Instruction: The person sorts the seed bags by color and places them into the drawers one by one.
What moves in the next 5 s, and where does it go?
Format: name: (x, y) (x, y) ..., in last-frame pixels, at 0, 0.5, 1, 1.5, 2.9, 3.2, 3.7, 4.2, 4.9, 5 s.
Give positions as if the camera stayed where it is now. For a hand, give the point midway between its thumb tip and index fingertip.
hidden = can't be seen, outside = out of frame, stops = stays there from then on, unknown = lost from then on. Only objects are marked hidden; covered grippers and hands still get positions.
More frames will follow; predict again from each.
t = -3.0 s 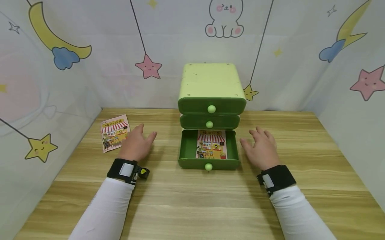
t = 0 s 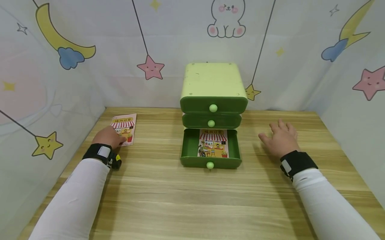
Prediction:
pink seed bag with striped awning picture: (123, 129) (125, 129) (124, 129) (123, 129) (125, 119) (128, 115) (130, 106) (137, 101) (158, 101) (162, 102)
left hand: (120, 141) (120, 140) (119, 133) (115, 130) (113, 125) (115, 122) (118, 116) (125, 112) (147, 114) (151, 115)

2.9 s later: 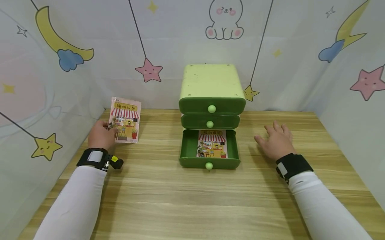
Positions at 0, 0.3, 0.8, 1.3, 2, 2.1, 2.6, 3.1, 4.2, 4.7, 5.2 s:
pink seed bag with striped awning picture: (125, 120) (127, 116) (129, 107) (136, 102) (157, 102) (161, 102) (178, 108) (192, 113) (207, 120) (207, 122) (211, 120)
left hand: (113, 126) (114, 123) (117, 117) (125, 113) (146, 115) (149, 115) (164, 121) (176, 126) (190, 132) (191, 133) (192, 130)

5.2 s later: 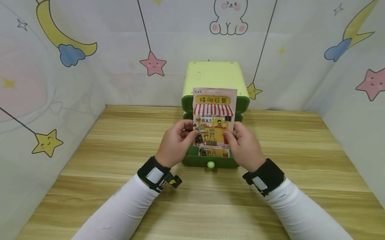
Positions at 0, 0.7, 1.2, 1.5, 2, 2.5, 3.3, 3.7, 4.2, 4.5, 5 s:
pink seed bag with striped awning picture: (214, 118) (219, 118) (220, 122) (220, 126) (219, 135) (218, 147) (221, 157) (223, 155) (222, 149) (222, 147) (222, 144)
left hand: (194, 128) (183, 124) (178, 125) (176, 125) (174, 126) (173, 127) stops
right hand: (220, 130) (226, 128) (229, 130) (230, 132) (229, 137) (229, 143) (230, 146) (231, 144) (233, 140) (232, 139) (231, 136)

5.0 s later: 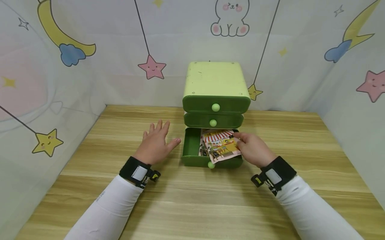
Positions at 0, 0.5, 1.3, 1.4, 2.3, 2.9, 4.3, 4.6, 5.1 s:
green drawer with round knob: (207, 157) (207, 157) (207, 157) (207, 157) (207, 157) (207, 157) (207, 157) (217, 154) (215, 152)
right hand: (231, 137) (230, 135) (226, 132) (226, 132) (229, 135) (218, 154) (211, 171) (210, 170) (210, 167)

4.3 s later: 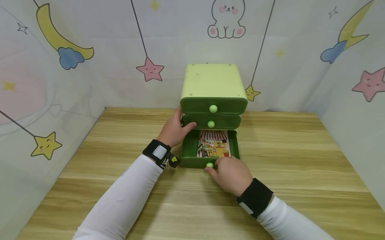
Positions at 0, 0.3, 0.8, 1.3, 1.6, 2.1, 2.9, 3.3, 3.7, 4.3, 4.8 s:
green drawer with round knob: (210, 154) (210, 154) (210, 153) (210, 151) (210, 150) (210, 147) (210, 143) (210, 141) (210, 138) stops
right hand: (209, 172) (208, 171) (208, 168) (208, 165) (208, 164) (208, 159) (208, 153) (208, 150) (208, 147) (208, 144) (208, 143)

